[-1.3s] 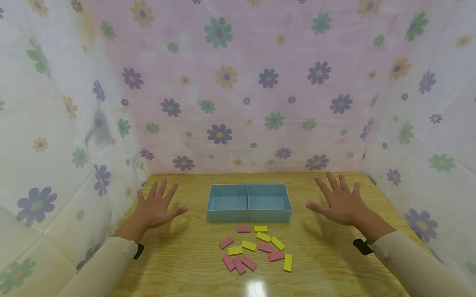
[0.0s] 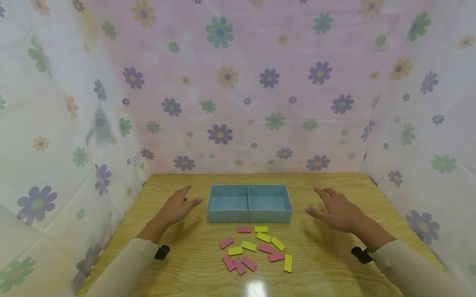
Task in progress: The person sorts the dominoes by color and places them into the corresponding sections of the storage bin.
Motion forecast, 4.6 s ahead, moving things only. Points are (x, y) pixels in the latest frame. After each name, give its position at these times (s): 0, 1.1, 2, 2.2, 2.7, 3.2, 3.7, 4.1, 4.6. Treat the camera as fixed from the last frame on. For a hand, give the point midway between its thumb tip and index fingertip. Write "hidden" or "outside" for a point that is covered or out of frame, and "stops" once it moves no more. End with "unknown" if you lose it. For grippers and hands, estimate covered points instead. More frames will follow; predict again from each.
yellow domino: (289, 263) (289, 263) (289, 263) (288, 262) (290, 259) (292, 251) stops
left hand: (200, 192) (214, 194) stops
right hand: (316, 199) (308, 237) (299, 260) (297, 261) (296, 254) (296, 246) stops

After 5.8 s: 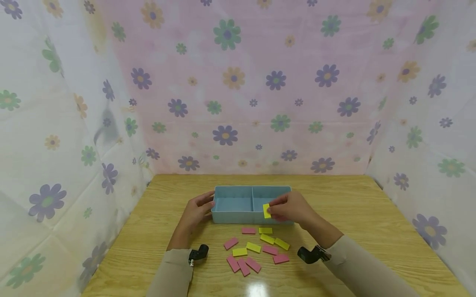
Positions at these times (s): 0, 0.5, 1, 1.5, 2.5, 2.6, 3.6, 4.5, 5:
yellow domino: (267, 211) (256, 201) (243, 197) (234, 194) (224, 198) (223, 199) (222, 207) (218, 206) (218, 205)
right hand: (273, 209) (261, 199) (248, 195) (239, 193) (228, 198) (228, 198) (228, 196) (225, 192) (222, 194)

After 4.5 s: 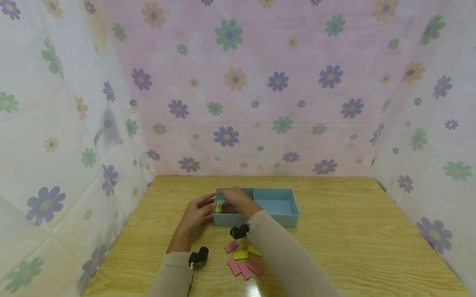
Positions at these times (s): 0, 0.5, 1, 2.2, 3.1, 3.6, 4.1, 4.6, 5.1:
right hand: (226, 194) (223, 195) (224, 197) (265, 218) (288, 235) (286, 240) stops

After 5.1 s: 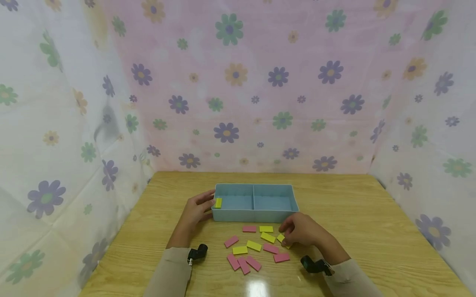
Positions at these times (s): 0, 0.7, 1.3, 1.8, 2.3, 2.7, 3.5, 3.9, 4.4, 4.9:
yellow domino: (283, 241) (284, 238) (279, 228) (274, 218) (266, 210) (258, 203) (246, 195) (241, 191) (235, 192) (232, 194)
right hand: (285, 240) (286, 238) (281, 227) (278, 217) (270, 207) (262, 201) (250, 194) (245, 191) (239, 191) (237, 193)

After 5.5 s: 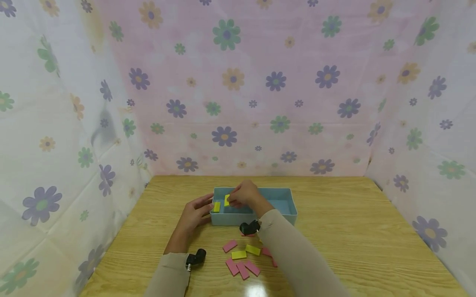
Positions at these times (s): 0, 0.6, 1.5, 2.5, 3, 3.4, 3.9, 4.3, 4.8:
right hand: (232, 199) (231, 199) (231, 190) (220, 196) (222, 196) (228, 195) (238, 197) (256, 208) (270, 215)

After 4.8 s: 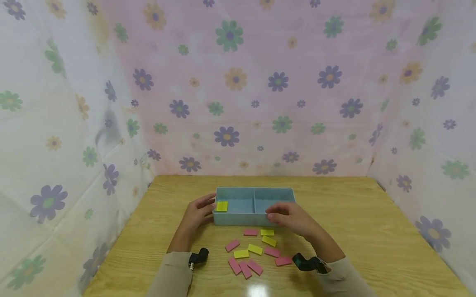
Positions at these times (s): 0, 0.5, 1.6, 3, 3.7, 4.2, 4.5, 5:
yellow domino: (269, 241) (269, 241) (266, 240) (270, 240) (272, 237) (267, 223) (263, 215) (256, 203)
right hand: (272, 214) (275, 226) (270, 240) (273, 242) (273, 235) (271, 222) (268, 213) (261, 201)

